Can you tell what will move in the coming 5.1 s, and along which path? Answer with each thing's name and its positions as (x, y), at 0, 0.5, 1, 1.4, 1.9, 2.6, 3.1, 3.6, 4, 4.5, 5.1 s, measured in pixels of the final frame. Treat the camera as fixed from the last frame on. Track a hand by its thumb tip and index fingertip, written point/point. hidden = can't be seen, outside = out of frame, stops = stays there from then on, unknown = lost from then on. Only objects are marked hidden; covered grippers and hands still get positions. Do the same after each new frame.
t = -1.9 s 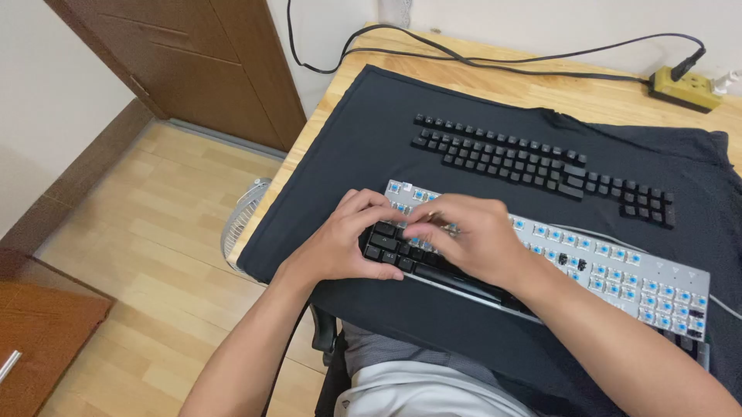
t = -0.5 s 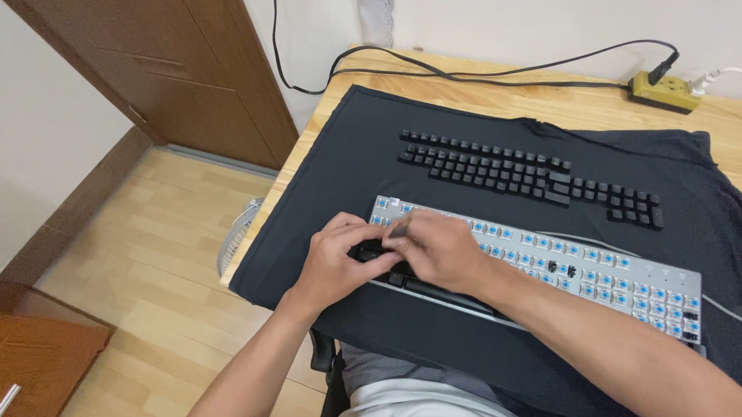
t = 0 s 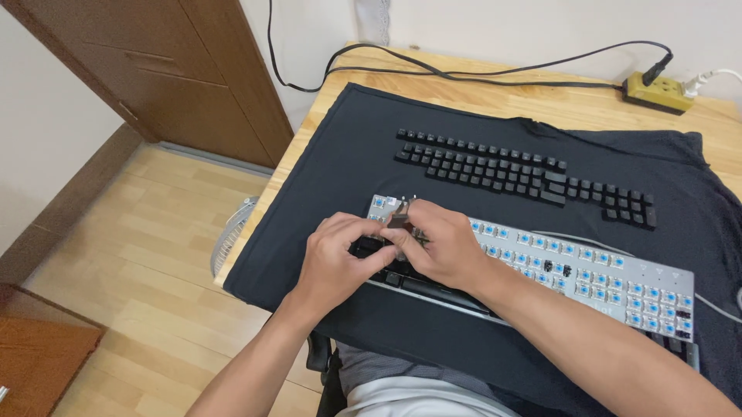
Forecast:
small metal keycap pulling tool: (401, 214) (430, 234) (416, 240) (434, 156) (421, 174) (416, 191) (396, 236) (382, 237) (384, 234) (390, 245) (394, 240)
small black keycap: (386, 235) (380, 226) (390, 224) hidden hidden (423, 168) stops
medium-wide black keycap: (369, 244) (369, 244) (369, 244) (369, 244) (369, 244) (369, 244) (369, 244) (370, 243) (372, 239) (376, 234) (400, 167)
left hand: (397, 246)/(384, 230) (381, 235)/(378, 217) (382, 239)/(385, 217) (379, 235)/(380, 204) (380, 234)/(379, 206) (377, 284)/(377, 235) (360, 252)/(364, 235) (362, 248)/(364, 238) (365, 243)/(365, 233) (372, 241)/(377, 223) (394, 172)/(395, 157)
right hand: (381, 227)/(395, 232) (427, 220)/(423, 237) (395, 231)/(388, 223) (432, 164)/(426, 155) (422, 182)/(418, 172) (386, 210)/(385, 197) (384, 240)/(383, 229) (375, 252)/(385, 236) (372, 247)/(378, 229) (393, 247)/(391, 227) (399, 248)/(395, 225)

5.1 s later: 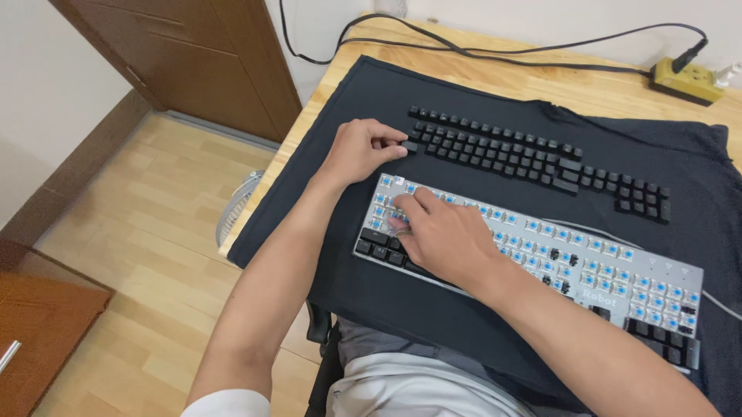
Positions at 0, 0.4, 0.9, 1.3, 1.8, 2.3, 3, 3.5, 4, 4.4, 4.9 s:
small metal keycap pulling tool: (398, 220) (400, 217) (398, 217) (394, 239) (386, 244) (377, 237) (375, 240) (380, 236) (386, 232) (402, 216) (418, 230)
long black keycap: (374, 236) (374, 236) (374, 236) (374, 236) (374, 236) (370, 235) (369, 234) (370, 232) (376, 219) (387, 202) (402, 156)
left hand: (401, 151)/(403, 135) (407, 153)/(408, 135) (407, 150)/(408, 140) (382, 148)/(387, 138) (357, 258)/(367, 229) (363, 243)/(365, 228) (359, 237)/(362, 233) (361, 239)/(362, 226) (366, 221)/(376, 210) (378, 201)/(387, 190) (394, 161)/(398, 147)
right hand: (402, 228)/(400, 205) (400, 223)/(400, 204) (398, 223)/(400, 203) (384, 232)/(387, 218) (381, 256)/(386, 236) (379, 245)/(390, 232) (380, 243)/(394, 234) (373, 243)/(397, 231) (392, 234)/(391, 213) (416, 219)/(414, 201) (417, 231)/(430, 193)

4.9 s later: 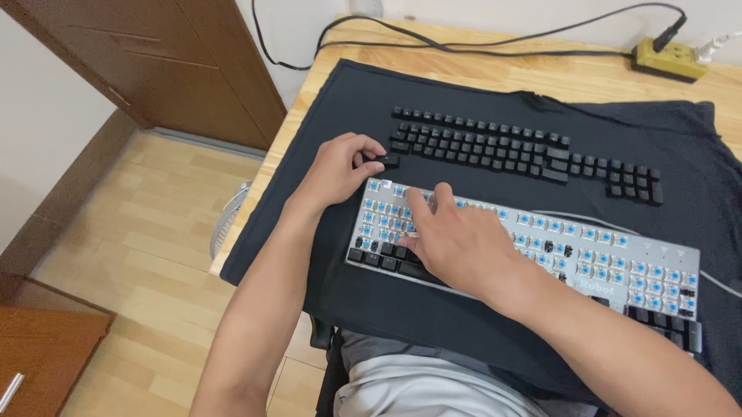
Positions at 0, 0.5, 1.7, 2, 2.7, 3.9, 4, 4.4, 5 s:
small metal keycap pulling tool: (407, 234) (409, 237) (414, 219) (385, 230) (381, 246) (400, 236) (402, 232) (403, 280) (414, 252)
left hand: (378, 166)/(381, 152) (385, 163)/(384, 151) (375, 164)/(385, 146) (373, 155)/(381, 138) (384, 262)/(379, 240) (391, 249)/(380, 230) (387, 250)/(382, 231) (380, 248)/(378, 235) (373, 245)/(379, 244)
right hand: (406, 236)/(416, 196) (407, 238)/(416, 198) (396, 229)/(404, 232) (379, 238)/(383, 238) (378, 247)/(387, 253) (386, 242)/(386, 231) (387, 237)/(389, 225) (411, 251)/(403, 269) (392, 242)/(381, 240)

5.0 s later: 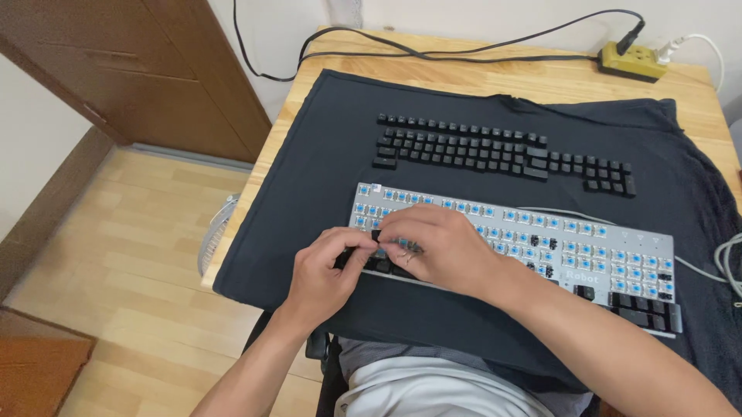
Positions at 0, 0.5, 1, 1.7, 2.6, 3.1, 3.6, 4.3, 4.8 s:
small metal keycap pulling tool: (409, 249) (400, 160) (404, 161) (426, 212) (379, 241) (393, 247) (405, 245) (433, 260) (409, 285)
small black keycap: (377, 235) hidden hidden (402, 164) stops
small black keycap: (394, 253) (394, 253) (394, 253) (394, 253) hidden hidden (378, 251) (380, 242) (387, 245)
left hand: (369, 245)/(375, 244) (399, 273)/(396, 254) (399, 276)/(397, 255) (396, 276)/(392, 237) (396, 277)/(388, 225) (394, 264)/(394, 237) (394, 257)/(391, 241) (382, 251)/(386, 227) (381, 254)/(385, 235)
right hand: (388, 241)/(377, 239) (410, 164)/(407, 162) (413, 168)/(407, 156) (405, 230)/(423, 236) (381, 253)/(384, 248) (386, 252)/(394, 254) (389, 250)/(387, 250) (415, 236)/(407, 253) (400, 251)/(389, 254)

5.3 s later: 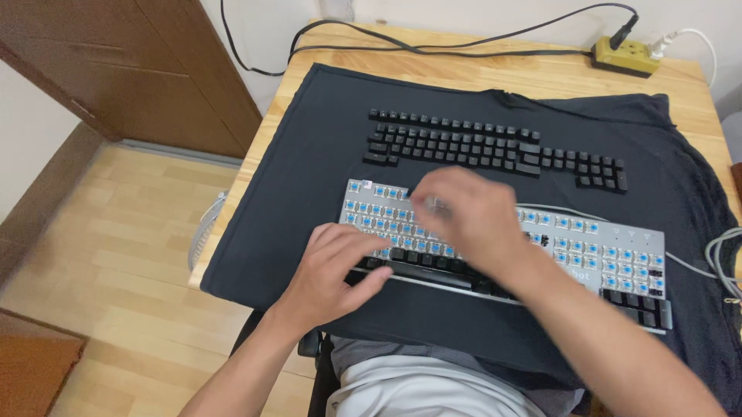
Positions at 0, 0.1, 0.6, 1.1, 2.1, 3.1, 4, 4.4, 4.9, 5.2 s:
small metal keycap pulling tool: (437, 207) (443, 179) (394, 162) (426, 173) (399, 250) (400, 253) (434, 238) (414, 261) (416, 268) (431, 172)
small black keycap: (398, 254) hidden hidden hidden hidden hidden (392, 237) (383, 240) (395, 228) (400, 211)
left hand: (388, 269)/(391, 243) (398, 281)/(396, 253) (395, 281)/(396, 256) (398, 278)/(397, 246) (399, 274)/(395, 235) (399, 254)/(397, 237) (391, 246)/(393, 228) (382, 247)/(382, 229) (393, 254)/(394, 222) (412, 278)/(411, 259)
right hand: (415, 201)/(412, 200) (428, 178)/(430, 178) (409, 165)/(406, 160) (451, 192)/(439, 183) (394, 253)/(381, 249) (397, 250)/(388, 244) (405, 229)/(401, 224) (412, 233)/(393, 236) (405, 235)/(391, 227) (435, 171)/(430, 166)

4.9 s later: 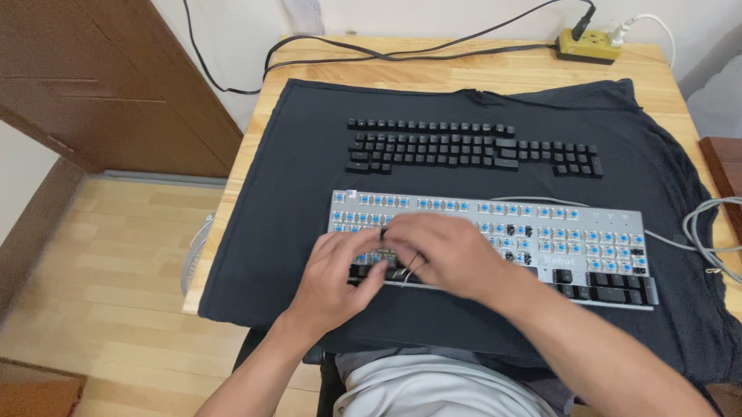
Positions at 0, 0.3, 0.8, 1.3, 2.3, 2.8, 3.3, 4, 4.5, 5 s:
small metal keycap pulling tool: (407, 271) (414, 175) (396, 173) (433, 172) (429, 218) (385, 261) (405, 257) (407, 265) (413, 253) (414, 239)
small black keycap: (384, 234) (388, 217) (394, 191) (400, 168) stops
left hand: (384, 260)/(381, 229) (404, 282)/(401, 263) (400, 281)/(398, 266) (405, 282)/(401, 258) (411, 280)/(397, 251) (407, 279)/(392, 247) (411, 269)/(403, 247) (409, 264)/(400, 250) (405, 260)/(394, 254) (399, 257)/(392, 242)
right hand: (393, 240)/(379, 234) (418, 174)/(412, 170) (403, 173)/(402, 170) (445, 180)/(421, 168) (411, 234)/(429, 241) (393, 265)/(393, 263) (400, 262)/(401, 257) (411, 256)/(403, 258) (401, 262)/(401, 255) (400, 251)/(404, 246)

